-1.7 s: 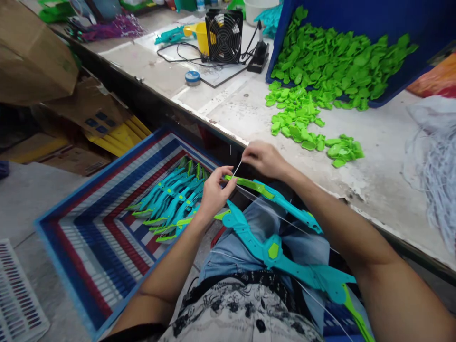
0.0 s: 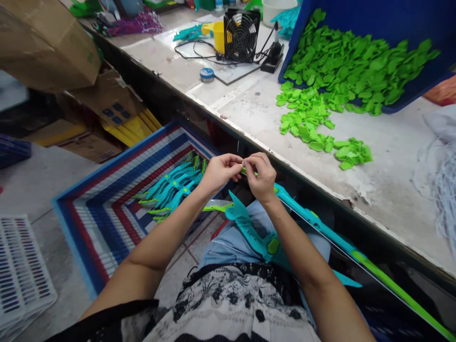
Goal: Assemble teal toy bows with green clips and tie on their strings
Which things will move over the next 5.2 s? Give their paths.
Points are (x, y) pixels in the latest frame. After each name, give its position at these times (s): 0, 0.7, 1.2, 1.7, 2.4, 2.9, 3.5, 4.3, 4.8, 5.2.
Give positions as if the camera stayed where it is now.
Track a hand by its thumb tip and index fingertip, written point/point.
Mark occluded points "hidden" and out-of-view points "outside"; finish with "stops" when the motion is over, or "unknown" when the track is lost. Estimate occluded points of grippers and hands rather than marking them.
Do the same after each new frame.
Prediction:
teal toy bow with green tips: (271, 248) (271, 248) (266, 254) (288, 267) (289, 267) (287, 272) (280, 273) (274, 270) (276, 274) (280, 275)
white bow string: (321, 235) (339, 290) (305, 267) stops
white bow string: hidden hidden (248, 264) (283, 306) (251, 273) (255, 272) (254, 234) (260, 283) (261, 283) (267, 286)
left hand: (246, 166)/(244, 165) (223, 200)/(225, 194) (217, 236)/(212, 246) (244, 243)/(246, 239) (208, 190)/(210, 192) (217, 191)/(211, 181) (210, 190)/(209, 188) (204, 172)/(202, 175) (208, 177)/(206, 179) (212, 182)/(214, 179)
right hand: (246, 163)/(242, 166) (244, 177)/(240, 178) (215, 211)/(211, 200) (223, 217)/(224, 203) (227, 214)/(229, 201) (224, 216)/(226, 203) (212, 182)/(214, 185) (211, 178)/(210, 181) (209, 179)/(200, 170) (214, 178)/(211, 180)

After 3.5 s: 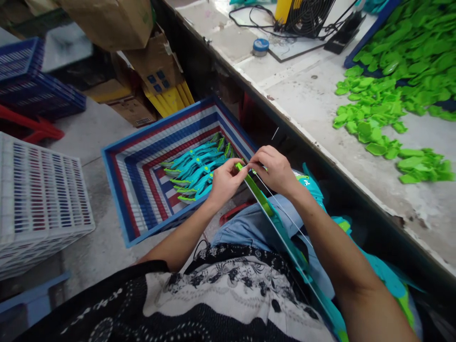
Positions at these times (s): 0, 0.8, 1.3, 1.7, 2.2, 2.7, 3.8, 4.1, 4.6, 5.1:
teal toy bow with green tips: (343, 228) (343, 228) (343, 228) (343, 228) (343, 228) (343, 228) (332, 248) (325, 243) (236, 199) (177, 170)
teal toy bow with green tips: (302, 265) (304, 260) (307, 266) (308, 268) (301, 265) (298, 268) (299, 238) (291, 235) (221, 204) (166, 180)
white bow string: (334, 267) (334, 267) (334, 267) (334, 267) (334, 267) (334, 267) (334, 267) (341, 211) (231, 177) (163, 156)
white bow string: (291, 220) (298, 263) (301, 264) (303, 268) (281, 259) (278, 265) (320, 205) (315, 203) (227, 179) (162, 162)
left hand: (247, 168)/(246, 166) (253, 146)/(248, 149) (256, 152)/(251, 155) (257, 159)/(258, 157) (255, 166)/(255, 168) (254, 169)/(255, 172) (295, 230)/(317, 214) (302, 222)/(319, 214) unknown
right hand: (252, 160)/(253, 164) (256, 154)/(253, 158) (256, 154)/(249, 143) (260, 154)/(256, 157) (259, 164)/(256, 167) (258, 163)/(257, 167) (326, 236)/(319, 227) (327, 209)/(326, 216) (329, 196)/(327, 197) (284, 158)/(281, 160)

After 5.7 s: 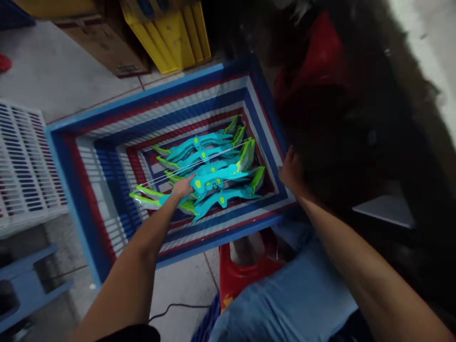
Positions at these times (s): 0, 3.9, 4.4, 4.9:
right hand: (282, 164)/(292, 146) outside unknown

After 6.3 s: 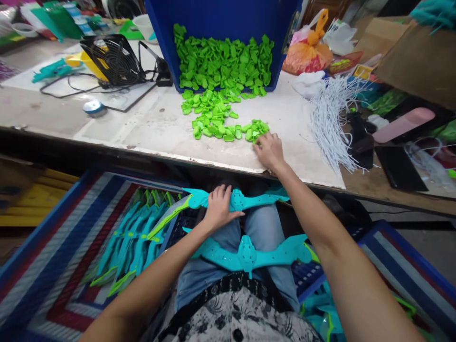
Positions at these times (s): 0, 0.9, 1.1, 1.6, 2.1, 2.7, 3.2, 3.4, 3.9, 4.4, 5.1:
teal toy bow with green tips: (238, 201) (247, 200) (246, 202) (247, 201) (249, 200) (251, 198) (256, 208) stops
small green clip: hidden hidden hidden hidden hidden (275, 130) (289, 157) (288, 156) (279, 155) (292, 162) (260, 203)
left hand: (243, 210)/(234, 187) (251, 188)/(254, 191) (255, 189)/(254, 192) (254, 193)/(256, 188) (254, 194)/(256, 187) (249, 208)/(256, 193) (259, 205)/(255, 203) (260, 204)/(255, 205) (260, 198)/(255, 199) stops
right hand: (256, 142)/(257, 143) (254, 200)/(251, 193) (253, 203)/(249, 196) (251, 201)/(252, 186) (251, 201)/(253, 189) (278, 130)/(275, 127) (292, 165)/(289, 163) (295, 164)/(289, 164) (282, 155)/(276, 151) (293, 162)/(293, 155) (264, 206)/(260, 200)

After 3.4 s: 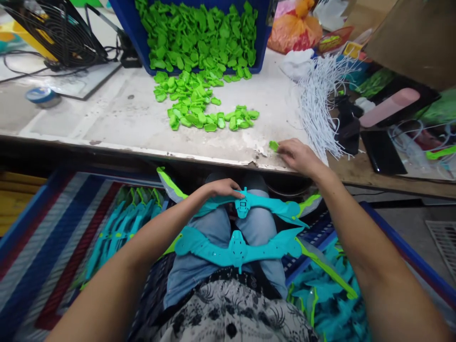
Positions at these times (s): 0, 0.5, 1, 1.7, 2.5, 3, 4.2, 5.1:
small green clip: (274, 146) (265, 146) (278, 152) (247, 198) (245, 203) (245, 193) (244, 204) hidden
left hand: (246, 198)/(242, 199) (246, 192)/(242, 193) (247, 192)/(242, 193) (246, 190)/(242, 194) (248, 197)/(240, 196) (250, 196)/(242, 197) (248, 200)/(241, 198) (242, 212)/(243, 196)
right hand: (281, 154)/(275, 155) (267, 146)/(261, 142) (279, 153)/(279, 145) (250, 201)/(246, 194) (243, 203)/(247, 187) (245, 198)/(244, 190) (243, 204)/(245, 192) (248, 144)/(244, 142)

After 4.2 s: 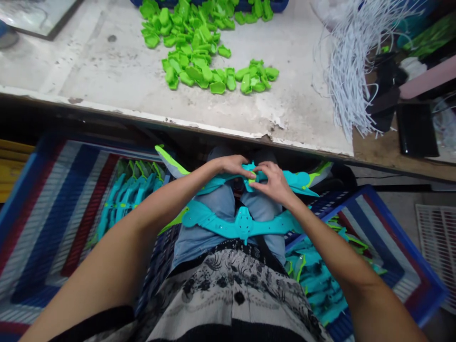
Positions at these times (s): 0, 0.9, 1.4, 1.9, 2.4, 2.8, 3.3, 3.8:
small green clip: (252, 181) hidden hidden (244, 168) stops
small green clip: hidden hidden (259, 76) (290, 122) (244, 229) (241, 227) (242, 225) hidden
left hand: (257, 178)/(248, 175) (249, 189)/(251, 173) (242, 184)/(248, 171) (237, 177)/(252, 170) (248, 206)/(243, 214) (248, 222)/(245, 214) (244, 232)/(246, 214) (238, 229)/(244, 208)
right hand: (251, 182)/(253, 169) (265, 111)/(259, 108) (253, 80)/(254, 73) (288, 122)/(289, 118) (245, 237)/(241, 229) (240, 230)/(243, 213) (242, 180)/(239, 174) (227, 98)/(220, 97)

